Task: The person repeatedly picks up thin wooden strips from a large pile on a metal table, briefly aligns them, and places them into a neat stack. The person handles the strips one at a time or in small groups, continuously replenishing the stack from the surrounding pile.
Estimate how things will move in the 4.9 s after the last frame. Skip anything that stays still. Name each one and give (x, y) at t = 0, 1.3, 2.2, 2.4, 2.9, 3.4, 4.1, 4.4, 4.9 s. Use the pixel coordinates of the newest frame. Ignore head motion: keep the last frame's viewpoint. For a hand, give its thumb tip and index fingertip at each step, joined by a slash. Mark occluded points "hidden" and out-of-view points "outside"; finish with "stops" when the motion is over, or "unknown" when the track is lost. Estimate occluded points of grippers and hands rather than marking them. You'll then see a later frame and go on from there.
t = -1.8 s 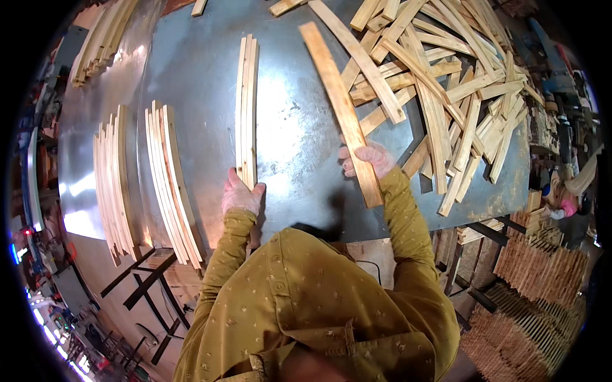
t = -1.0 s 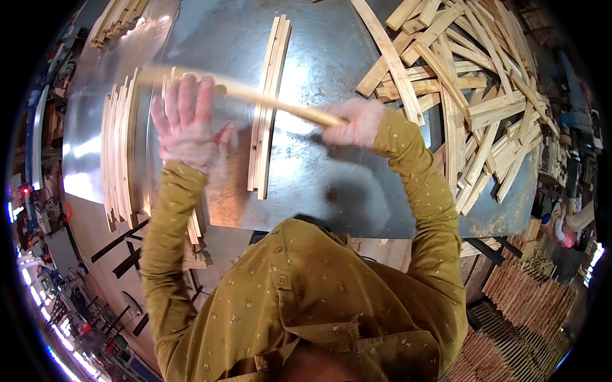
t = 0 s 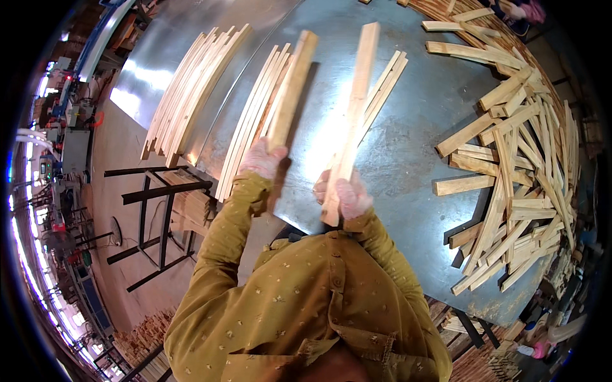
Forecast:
bundle of curved wooden strips: (377, 100) (378, 136) hidden hidden (389, 180) (351, 138) (214, 81) (214, 98) (210, 99)
curved wooden strip: (285, 115) (363, 118) hidden hidden (364, 163) (351, 138) (214, 80) (209, 96) hidden
curved wooden strip: (353, 122) (450, 204) (456, 330) (463, 327) hidden hidden hidden hidden hidden
left hand: (279, 149)/(261, 141) (358, 161)/(346, 123) (402, 174)/(394, 148) (404, 188)/(395, 162) (354, 180)/(383, 178) (345, 186)/(324, 168) (216, 130)/(199, 111) (200, 137)/(189, 128) (375, 159)/(371, 149)
right hand: (335, 185)/(335, 163) (395, 247)/(402, 241) (439, 324)/(440, 322) (449, 327)/(451, 328) (445, 235)/(445, 221) (343, 144)/(351, 139) (371, 116)/(386, 99) (424, 136)/(445, 123) (442, 162)/(452, 160)

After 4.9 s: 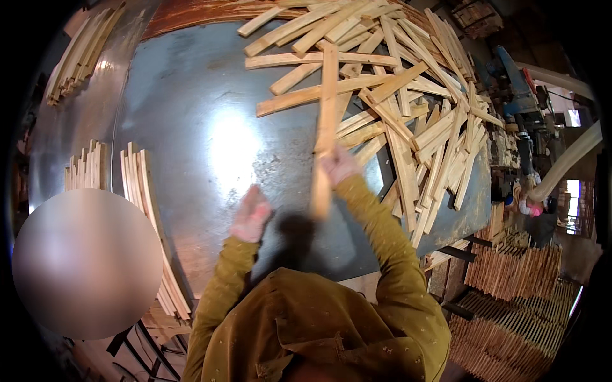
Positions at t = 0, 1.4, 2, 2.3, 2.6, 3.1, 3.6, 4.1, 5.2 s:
curved wooden strip: (326, 129) (254, 170) (214, 185) (210, 176) (220, 187) (197, 215) stops
curved wooden strip: hidden (262, 183) (226, 185) (221, 171) (231, 180) (245, 192) (245, 192) hidden (239, 190)
curved wooden strip: hidden (441, 123) (345, 139) (228, 173) (238, 184) (246, 197) (226, 197) (250, 187) (244, 200)
curved wooden strip: hidden (431, 145) (355, 180) (257, 205) (251, 188) (278, 191) (281, 195) (278, 185) (255, 206)
left hand: (258, 206)/(252, 194) (297, 239)/(289, 230) (251, 229)/(247, 229) (249, 211)/(241, 205) (249, 239)/(240, 230) (244, 248)/(212, 239) (243, 248)/(246, 226) (242, 259)/(214, 247) (255, 240)/(240, 230)
right hand: (324, 159)/(334, 148) (431, 147)/(445, 149) (337, 174)/(329, 170) (252, 201)/(257, 199) (240, 171)/(249, 163) (269, 169)/(266, 171) (287, 207)/(286, 186) (263, 229)/(258, 213) (269, 207)/(268, 195)

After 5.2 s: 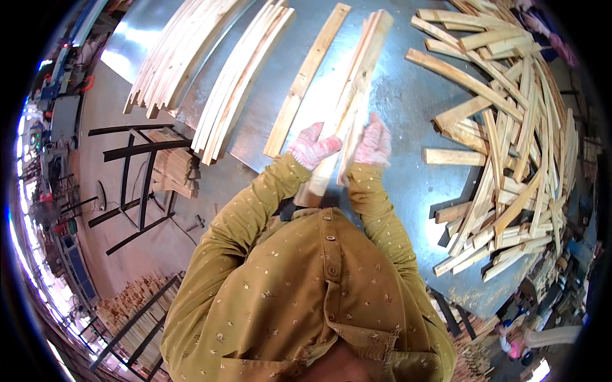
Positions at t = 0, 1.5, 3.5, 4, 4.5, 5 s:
curved wooden strip: (302, 78) (324, 89) hidden hidden hidden hidden
curved wooden strip: hidden hidden (499, 163) (418, 121) (348, 99) (338, 99)
curved wooden strip: hidden hidden (487, 151) (487, 154) (528, 190) (365, 119)
left hand: (338, 137)/(327, 125) (319, 127)/(315, 111) (422, 170)/(418, 155) (398, 162)/(395, 148) (332, 109)/(361, 119) (310, 183)/(317, 178)
right hand: (371, 125)/(374, 117) (350, 108)/(341, 108) (449, 175)/(459, 179) (478, 148)/(489, 137) (564, 178)/(566, 142) (358, 149)/(352, 146)

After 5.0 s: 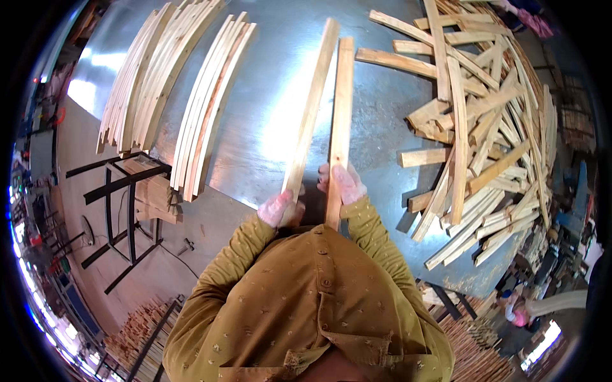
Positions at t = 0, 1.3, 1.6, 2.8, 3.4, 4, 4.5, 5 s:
curved wooden strip: (310, 115) (324, 93) (250, 25) (140, 73) stops
curved wooden strip: (340, 134) (341, 122) (348, 117) (310, 87) (295, 109) stops
curved wooden strip: hidden (354, 107) (358, 116) (318, 92) (303, 112) stops
curved wooden strip: (438, 46) (438, 46) (438, 46) (436, 33) (376, 81) (231, 94) (225, 96) (255, 110)
curved wooden strip: (421, 69) (421, 69) (421, 69) (421, 69) (421, 69) (421, 69) (407, 59) (453, 88)
left hand: (294, 208)/(300, 198) (322, 183)/(316, 178) (262, 37)/(263, 31) (312, 122)/(306, 107) (323, 107)/(308, 61) (237, 110)/(226, 110) (217, 111)/(223, 106) (249, 135)/(247, 128)
right hand: (338, 167)/(330, 163) (339, 141)/(333, 131) (346, 147)/(344, 141) (434, 76)/(449, 77) (432, 154)/(437, 129) (421, 92)/(436, 89) (410, 69)/(413, 46) (458, 58)/(452, 63)

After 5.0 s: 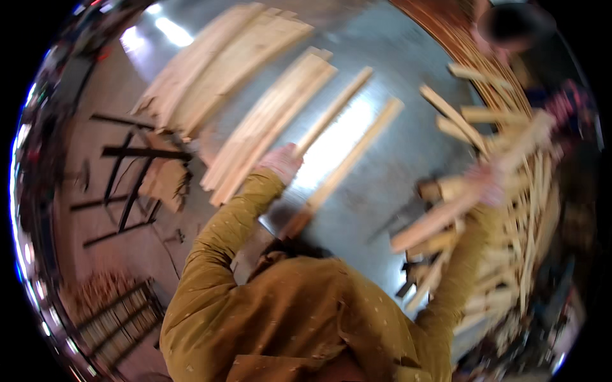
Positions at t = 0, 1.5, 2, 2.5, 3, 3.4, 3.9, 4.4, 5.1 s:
curved wooden strip: (306, 143) (315, 142) (387, 175) (431, 234) (446, 293) (434, 282) (404, 379) (389, 361) hidden
curved wooden strip: hidden (410, 206) (405, 207) (438, 236) (447, 298) (433, 292) (400, 381) (385, 363) hidden
left hand: (295, 166)/(294, 157) (294, 171)/(281, 157) (347, 207)/(352, 210) (400, 253)/(380, 241) (429, 278)/(413, 257) (444, 287)/(450, 262) (428, 315)/(437, 303) (427, 310)/(439, 295) (408, 305)/(421, 292)
right hand: (492, 162)/(486, 165) (412, 245)/(417, 243) (413, 202)/(411, 199) (410, 243)/(420, 234) (425, 288)/(437, 286) (401, 293)/(419, 287) (398, 368)/(397, 374) (388, 358)/(383, 360) (406, 369)/(406, 371)

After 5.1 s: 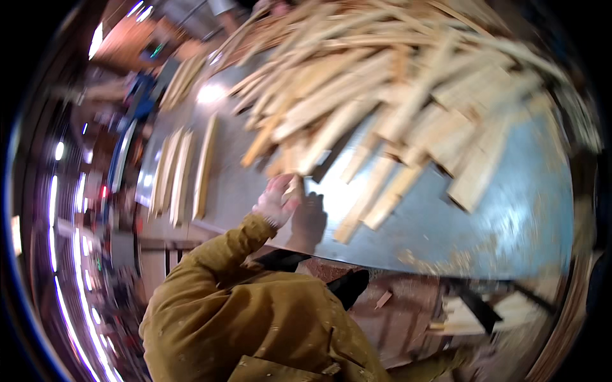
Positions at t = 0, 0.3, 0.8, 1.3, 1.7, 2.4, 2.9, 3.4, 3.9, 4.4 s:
curved wooden strip: (282, 80) (282, 80) (283, 84) (245, 122) (243, 150) (254, 152) (233, 146) hidden hidden hidden
curved wooden strip: hidden hidden hidden (313, 97) (315, 107) (247, 14) (316, 98) (375, 199) (476, 336) hidden
left hand: (295, 199)/(288, 177) (216, 194)/(194, 184) (207, 195)/(196, 183) (235, 147)/(245, 148) (244, 170)/(248, 172) (255, 155)/(261, 146) (233, 150)/(237, 143) (245, 84)/(244, 71) (286, 103)/(287, 95) (242, 114)/(255, 119)
right hand: (494, 313)/(502, 315) (357, 181)/(361, 164) (270, 98)/(268, 88) (276, 115)/(283, 90) (305, 131)/(302, 104) (226, 19)/(218, 7) (289, 65)/(309, 39) (317, 234)/(357, 228) (450, 334)/(449, 338) (477, 319)/(480, 322)

